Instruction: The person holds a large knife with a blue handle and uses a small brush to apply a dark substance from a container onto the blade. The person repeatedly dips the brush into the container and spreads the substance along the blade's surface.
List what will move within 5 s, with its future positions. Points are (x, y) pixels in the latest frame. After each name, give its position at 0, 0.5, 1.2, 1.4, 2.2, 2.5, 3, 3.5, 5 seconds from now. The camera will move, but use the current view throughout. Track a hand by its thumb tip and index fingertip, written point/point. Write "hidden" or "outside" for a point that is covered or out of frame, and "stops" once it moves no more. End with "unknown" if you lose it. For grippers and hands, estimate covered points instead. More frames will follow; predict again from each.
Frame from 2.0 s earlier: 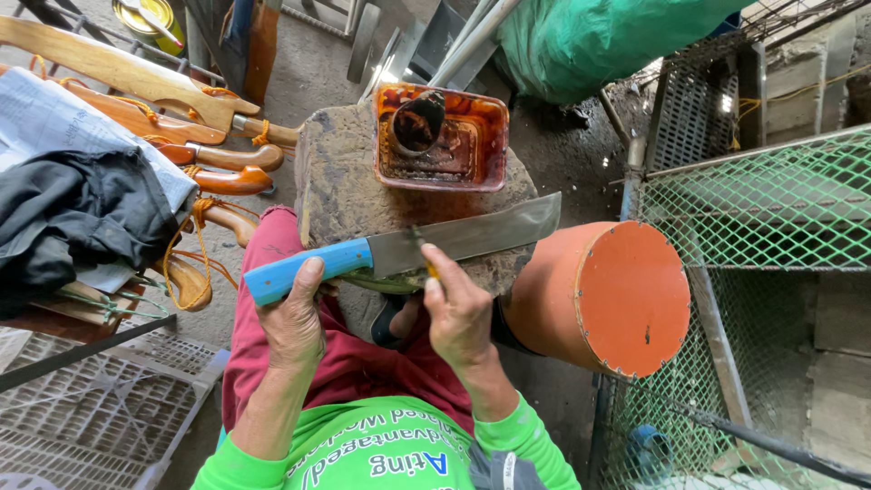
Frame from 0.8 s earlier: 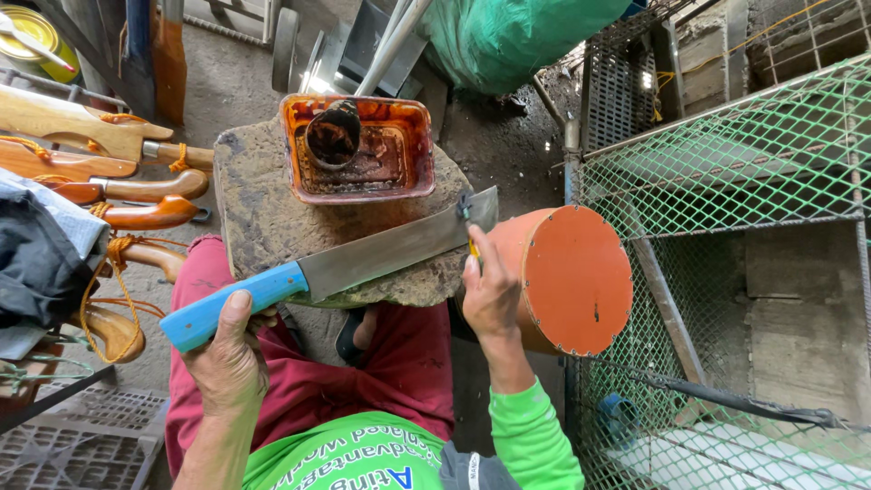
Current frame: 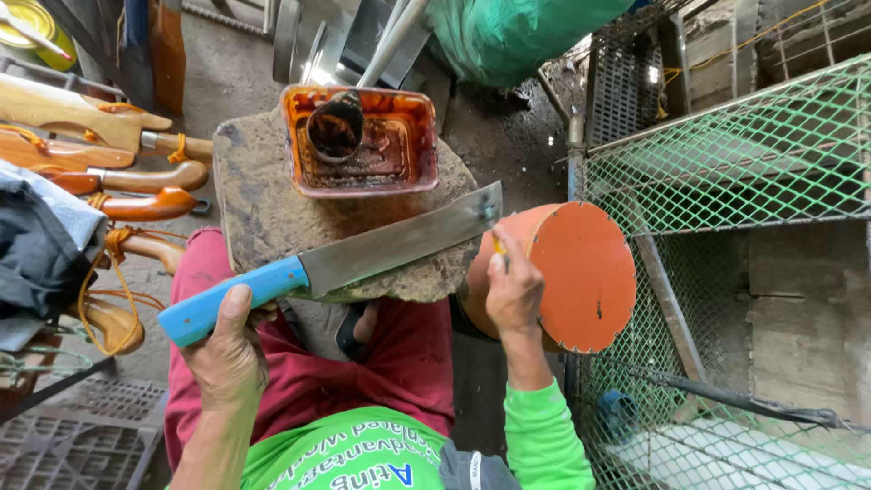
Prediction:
small yellow-handled brush: (498, 245) (501, 243) (502, 255) (481, 269) (417, 267) (470, 244) (449, 246) (489, 240) (346, 307)
left hand: (240, 292)/(239, 284) (240, 294)/(237, 290) (240, 290)/(242, 288) (238, 282)/(237, 284) (233, 276)/(236, 279) (236, 278)/(237, 278) (235, 275)/(237, 275) (233, 280)/(235, 281) (242, 287)/(246, 287)
right hand: (497, 254)/(496, 224) (501, 257)/(502, 227) (494, 277)/(498, 248) (490, 276)/(491, 246) (432, 305)/(424, 272) (470, 262)/(467, 230) (455, 271)/(452, 237) (492, 252)/(492, 218) (355, 326)/(337, 291)

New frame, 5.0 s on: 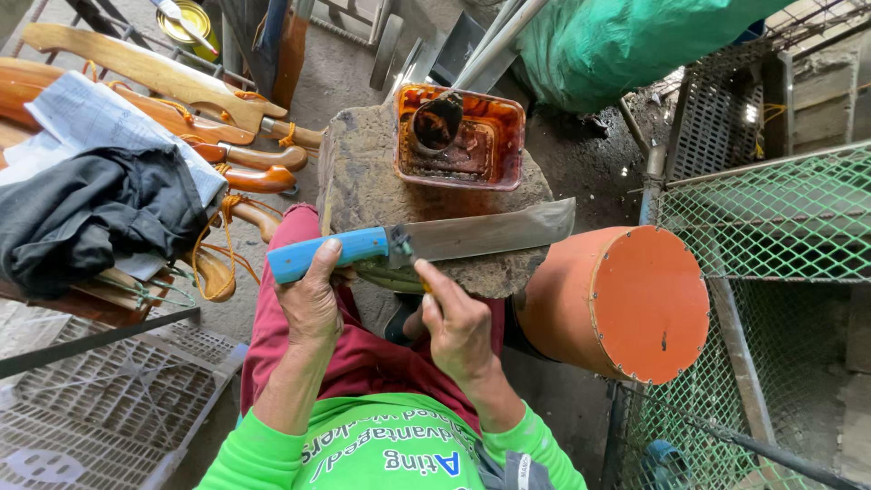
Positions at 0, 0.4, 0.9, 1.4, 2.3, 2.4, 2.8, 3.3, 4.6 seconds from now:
blue-handled knife with angled tip: (425, 241) (422, 241) (421, 244) (436, 254) (440, 272) stops
small yellow-handled brush: (422, 276) (475, 273) (473, 276) (513, 292) (447, 314) (453, 311) (505, 294) (556, 286) (616, 268)
left hand: (333, 244)/(334, 246) (332, 247)/(335, 246) (333, 253)/(331, 243) (350, 294)/(347, 261) (358, 330)/(357, 291) (358, 329)/(356, 288) (353, 332)/(352, 292) stops
right hand: (427, 296)/(418, 260) (486, 295)/(480, 260) (482, 292)/(476, 259) (520, 318)/(519, 284) (467, 342)/(458, 305) (470, 341)/(461, 305) (519, 320)/(519, 284) (564, 301)/(568, 270) (620, 286)/(622, 256)

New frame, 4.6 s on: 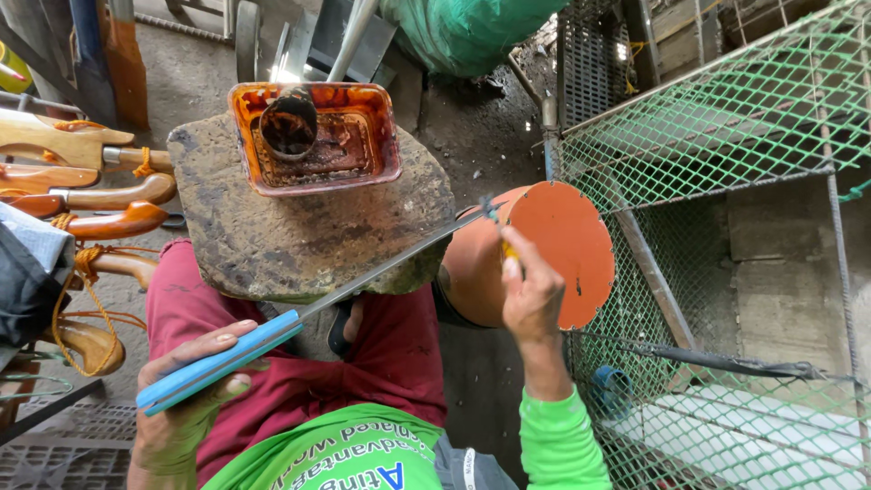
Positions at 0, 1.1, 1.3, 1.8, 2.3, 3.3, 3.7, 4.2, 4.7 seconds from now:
small yellow-handled brush: (506, 245) (491, 260) (462, 276) (437, 293) (352, 362) (376, 333) (371, 343) (453, 278) (478, 262)
right hand: (514, 261)/(509, 232) (496, 281)/(490, 248) (471, 292)/(465, 259) (448, 311)/(435, 277) (375, 376)/(352, 344) (398, 365)/(371, 332) (387, 364)/(365, 329) (464, 292)/(455, 261) (483, 282)/(474, 252)

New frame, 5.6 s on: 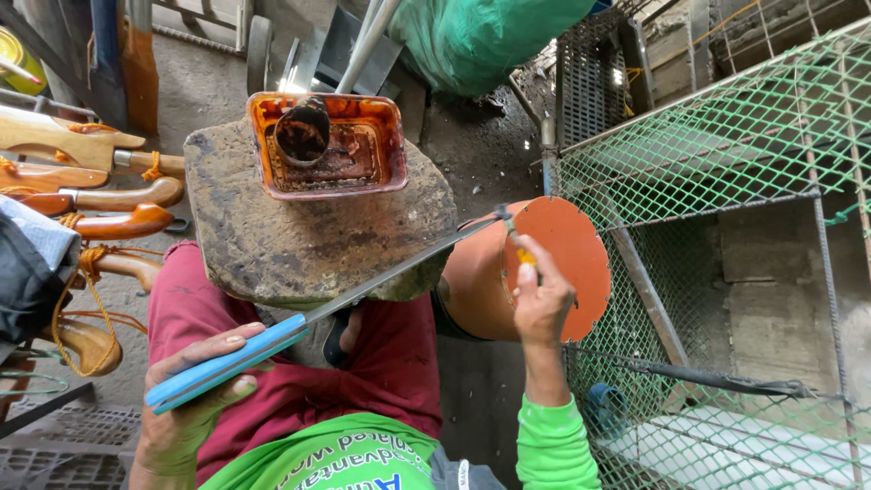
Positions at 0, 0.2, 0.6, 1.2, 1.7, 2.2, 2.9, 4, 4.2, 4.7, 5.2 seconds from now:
blue-handled knife with angled tip: (335, 304) (337, 306) (352, 297) (354, 282) outside outside outside outside outside stops
small yellow-handled brush: (521, 250) (527, 254) (517, 250) (458, 329) (423, 269) (310, 334) (207, 403) (199, 431) (216, 428) (299, 371) (357, 318)
left hand: (248, 388)/(238, 345) (251, 385)/(241, 343) (253, 382)/(243, 343) (163, 354)/(195, 322) unknown
right hand: (526, 266)/(522, 237) (538, 265)/(533, 237) (531, 263)/(526, 237) (515, 287)/(509, 261) (439, 271)/(413, 252) (334, 329)/(301, 319) (220, 397)/(202, 393) (211, 417)/(211, 423) (221, 417)/(216, 426) (319, 351)/(313, 349) (357, 319)/(346, 316)

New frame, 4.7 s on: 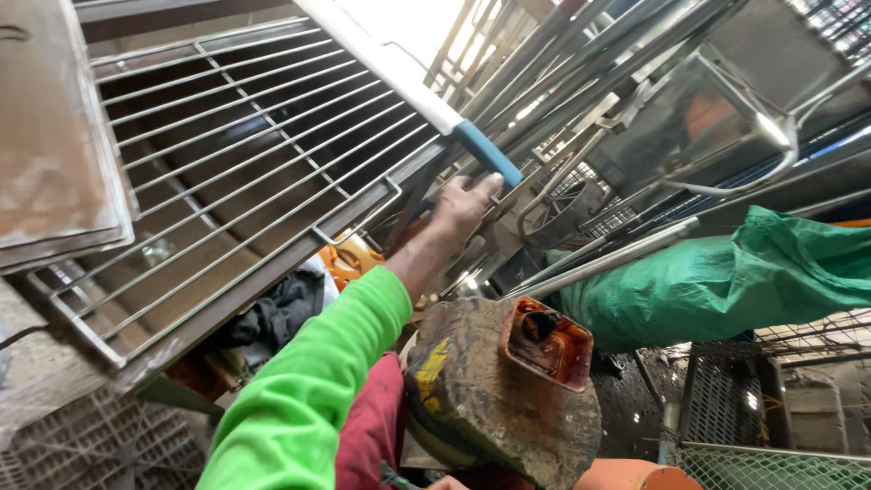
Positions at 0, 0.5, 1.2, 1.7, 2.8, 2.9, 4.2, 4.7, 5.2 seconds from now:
blue-handled knife with square tip: (395, 75) (423, 81) (594, 331) (526, 417) (501, 381) (497, 378) (480, 386) stops
small yellow-handled brush: (397, 480) (465, 466) outside (604, 458) (550, 325) (555, 332) (524, 428) (467, 429) (504, 407)
left hand: (501, 176)/(479, 179) (480, 140)/(480, 157) (463, 438)/(465, 419) (436, 463)/(431, 449) (426, 368)/(414, 385) (411, 354)/(405, 370) (385, 370)/(384, 374) stops
right hand: (425, 473)/(415, 469) (467, 466)/(453, 458) outside (620, 484)/(619, 464) (551, 329)/(557, 317) (563, 347)/(568, 334) (528, 448)/(534, 426) (487, 449)/(490, 425) (498, 423)/(501, 402)

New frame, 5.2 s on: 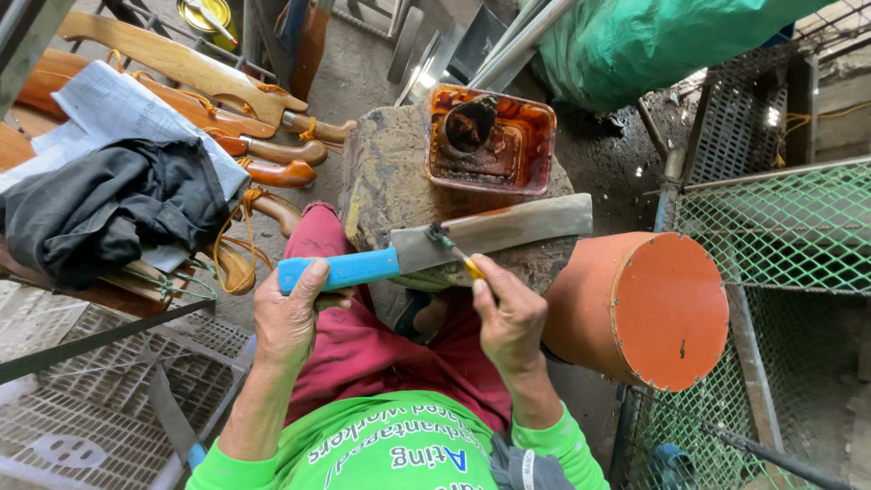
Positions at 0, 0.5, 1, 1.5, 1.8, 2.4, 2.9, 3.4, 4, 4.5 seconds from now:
small yellow-handled brush: (468, 264) (433, 266) (457, 258) (441, 290) (438, 297) (548, 273) (573, 266) (613, 261) (617, 258) (602, 263)
left hand: (318, 266)/(325, 269) (320, 268)/(325, 266) (319, 266)/(323, 263) (326, 257)/(332, 258) (327, 255)/(330, 255) (325, 254)/(328, 256) stops
right hand: (465, 283)/(462, 260) (453, 282)/(450, 256) (472, 279)/(468, 256) (453, 309)/(451, 280) (453, 320)/(449, 292) (557, 285)/(558, 263) (584, 277)/(586, 253) (608, 273)/(614, 252) stops

